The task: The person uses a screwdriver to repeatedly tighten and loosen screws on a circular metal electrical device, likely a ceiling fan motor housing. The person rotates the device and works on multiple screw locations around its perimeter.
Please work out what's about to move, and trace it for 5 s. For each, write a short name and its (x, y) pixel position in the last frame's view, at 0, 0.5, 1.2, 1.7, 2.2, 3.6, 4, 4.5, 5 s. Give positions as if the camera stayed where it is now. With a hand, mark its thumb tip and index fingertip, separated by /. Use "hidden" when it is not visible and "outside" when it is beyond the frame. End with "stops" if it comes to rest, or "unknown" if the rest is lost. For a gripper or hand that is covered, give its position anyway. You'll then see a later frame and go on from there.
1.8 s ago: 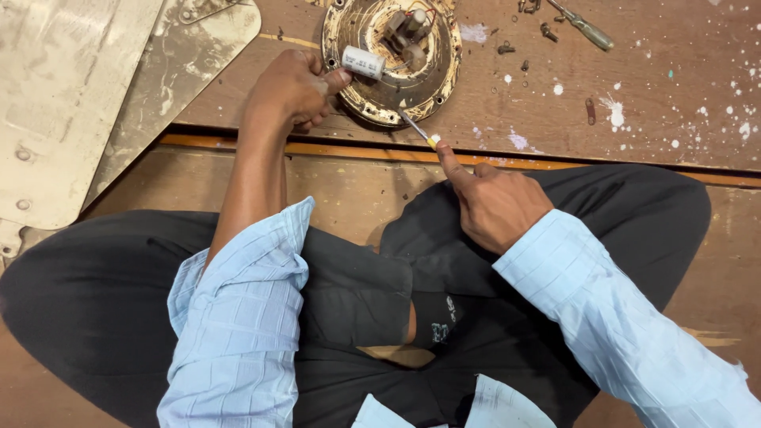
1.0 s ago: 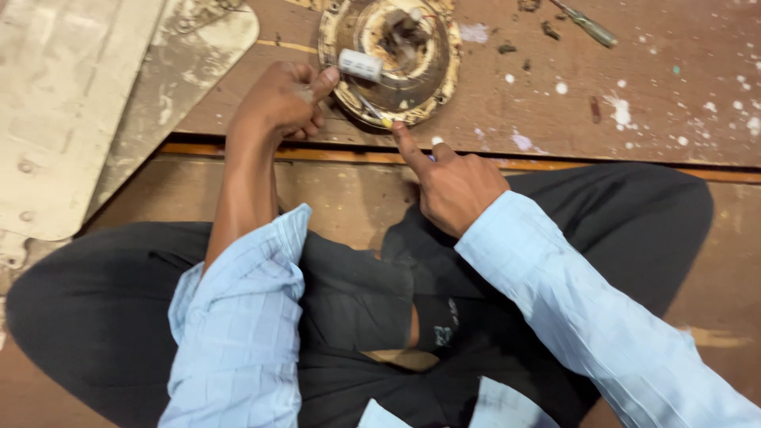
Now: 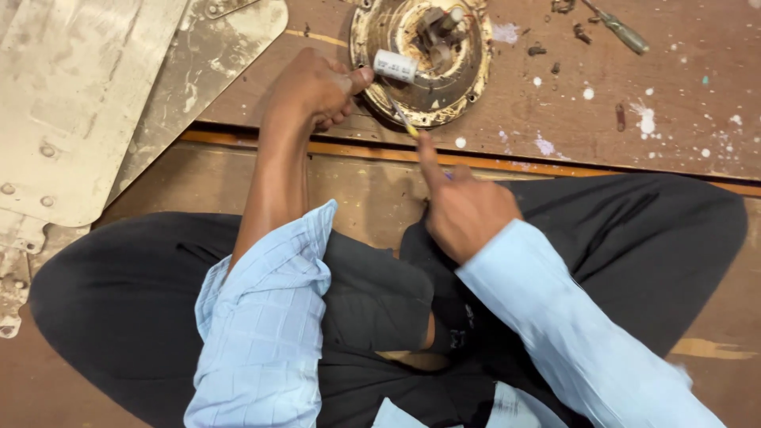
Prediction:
round metal fan motor housing with capacitor: (421, 59) (428, 48) (436, 55) (446, 56) (448, 58) (448, 56) (448, 52) (453, 70) (438, 55)
purple-handled screwdriver: (426, 145) (463, 161) (536, 111) (520, 120) (517, 124) (513, 123) (515, 113) (525, 132) (513, 137)
left hand: (372, 72)/(352, 102) (401, 110)/(372, 131) (362, 39)/outside (386, 39)/(395, 6) (385, 38)/(397, 16) (386, 39)/(398, 14) (403, 44)/(404, 19) (423, 138)/(422, 79) (443, 137)/(440, 51)
right hand: (431, 201)/(428, 133) (479, 203)/(470, 151) (544, 136)/(552, 126) (529, 144)/(536, 133) (526, 150)/(534, 137) (521, 150)/(529, 138) (526, 139)/(532, 121) (538, 157)/(540, 137) (513, 169)/(517, 140)

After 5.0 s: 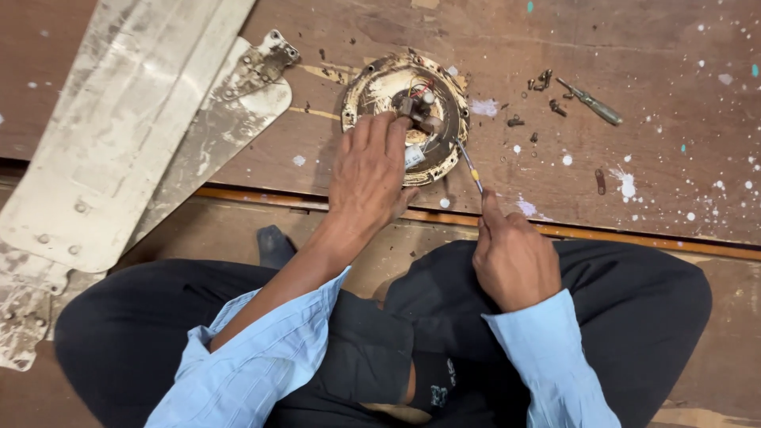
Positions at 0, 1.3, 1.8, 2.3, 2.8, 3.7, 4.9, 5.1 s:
purple-handled screwdriver: (482, 190) (478, 185) (473, 183) (474, 181) (479, 186) (485, 169) (478, 162) (478, 188)
left hand: (415, 189)/(404, 116) (406, 186)/(405, 128) (405, 188)/(403, 132) (403, 189)/(401, 133) (401, 191)/(403, 132) (395, 188)/(404, 133) (395, 180)/(405, 126) (395, 185)/(404, 124)
right hand: (482, 221)/(486, 193) (483, 225)/(484, 183) (479, 229)/(477, 187) (479, 224)/(480, 178) (489, 233)/(485, 194) (489, 211)/(489, 165) (483, 203)/(482, 161) (488, 229)/(486, 184)

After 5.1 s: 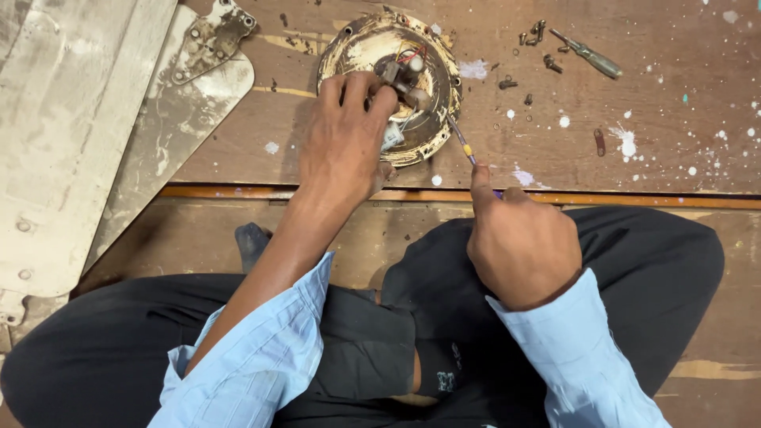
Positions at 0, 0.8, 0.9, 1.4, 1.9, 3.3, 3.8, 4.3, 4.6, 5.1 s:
purple-handled screwdriver: (476, 166) (480, 159) (478, 139) (473, 116) (490, 124) (476, 117) (498, 116) (481, 113) (482, 111) (476, 99)
left hand: (384, 168)/(390, 100) (388, 169)/(395, 99) (389, 167)/(395, 96) (388, 161)/(395, 93) (387, 154)/(398, 96) (394, 165)/(393, 102) (396, 159)/(403, 99) (402, 167)/(401, 101) stops
right hand: (489, 211)/(483, 161) (489, 201)/(486, 155) (489, 181)/(487, 134) (479, 166)/(479, 114) (491, 166)/(495, 127) (481, 146)/(486, 120) (507, 153)/(507, 117) (491, 139)/(487, 122) (497, 135)/(488, 123) (493, 125)/(484, 112)

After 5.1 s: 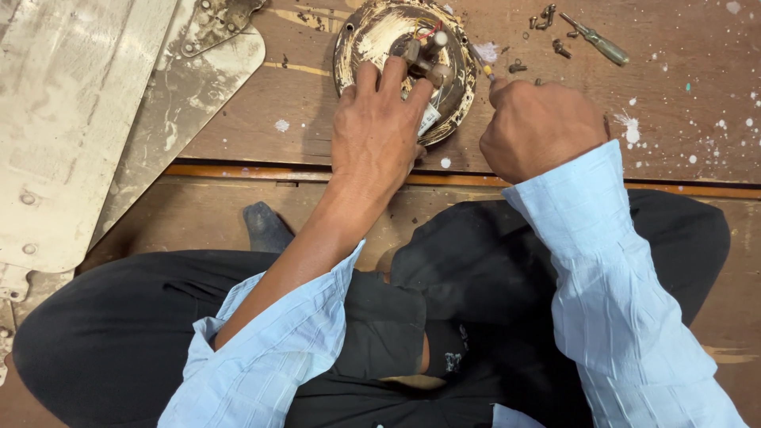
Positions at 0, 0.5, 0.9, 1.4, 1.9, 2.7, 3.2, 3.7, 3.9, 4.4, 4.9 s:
purple-handled screwdriver: (497, 86) (512, 99) (506, 100) (502, 85) (518, 100) (503, 100) (500, 99) (503, 98) (506, 102) (502, 87) (506, 96)
left hand: (419, 153)/(421, 88) (413, 143)/(425, 86) (414, 146)/(426, 87) (416, 146)/(427, 82) (415, 142)/(431, 81) (398, 114)/(428, 84) (394, 110)/(425, 85) (398, 108)/(425, 83) (391, 118)/(424, 88) (393, 115)/(426, 87) (399, 108)/(429, 85)
right hand: (513, 111)/(503, 99) (524, 129)/(518, 109) (521, 120)/(511, 104) (521, 106)/(507, 100) (527, 135)/(522, 109) (512, 123)/(505, 109) (519, 131)/(512, 107) (513, 128)/(511, 106) (520, 132)/(516, 110) (518, 122)/(516, 112) (518, 130)/(514, 113)

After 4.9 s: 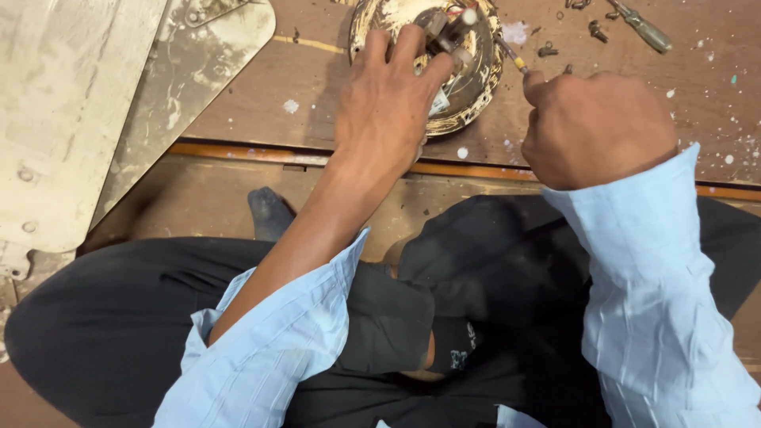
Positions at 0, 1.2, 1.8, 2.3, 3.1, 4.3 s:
round metal fan motor housing with capacitor: (426, 59) (427, 61) (452, 58) (444, 54) (426, 55) (429, 56)
purple-handled screwdriver: (531, 78) (522, 66) (588, 62) (618, 54) (550, 56) (542, 71)
left hand: (413, 89)/(447, 64) (413, 93)/(444, 68) (392, 85)/(436, 47) (375, 59)/(364, 13) (399, 123)/(374, 66) (426, 145)/(379, 62)
right hand: (542, 117)/(538, 97) (536, 94)/(529, 71) (611, 96)/(607, 57) (648, 93)/(671, 50) (619, 25)/(627, 12) (614, 52)/(635, 30)

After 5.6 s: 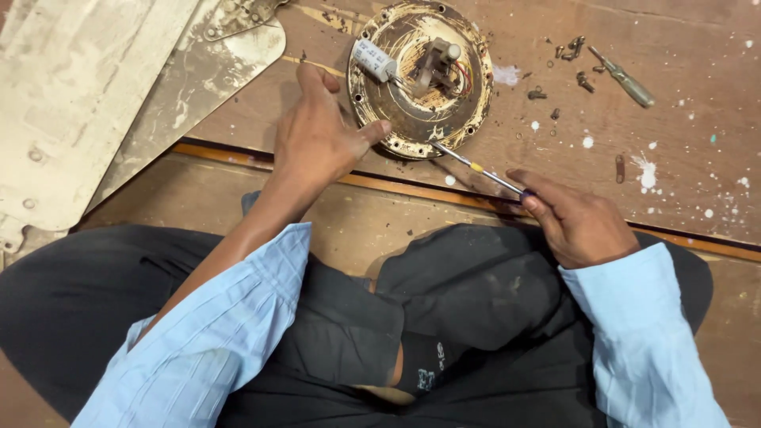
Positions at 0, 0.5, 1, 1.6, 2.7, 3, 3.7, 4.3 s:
purple-handled screwdriver: (501, 182) (476, 184) (469, 184) (442, 182) (461, 185) (451, 178) (459, 190) (461, 189)
left hand: (387, 126)/(326, 75) (373, 125)/(329, 76) (374, 126)/(339, 80) (385, 137)/(344, 90) (389, 139)/(332, 69) (384, 143)/(331, 79) (396, 138)/(333, 66) (396, 137)/(328, 66)
right hand: (524, 197)/(516, 169) (501, 213)/(482, 177) (495, 214)/(475, 179) (466, 212)/(454, 177) (477, 222)/(462, 178) (467, 217)/(445, 170) (473, 221)/(463, 181) (474, 224)/(462, 182)

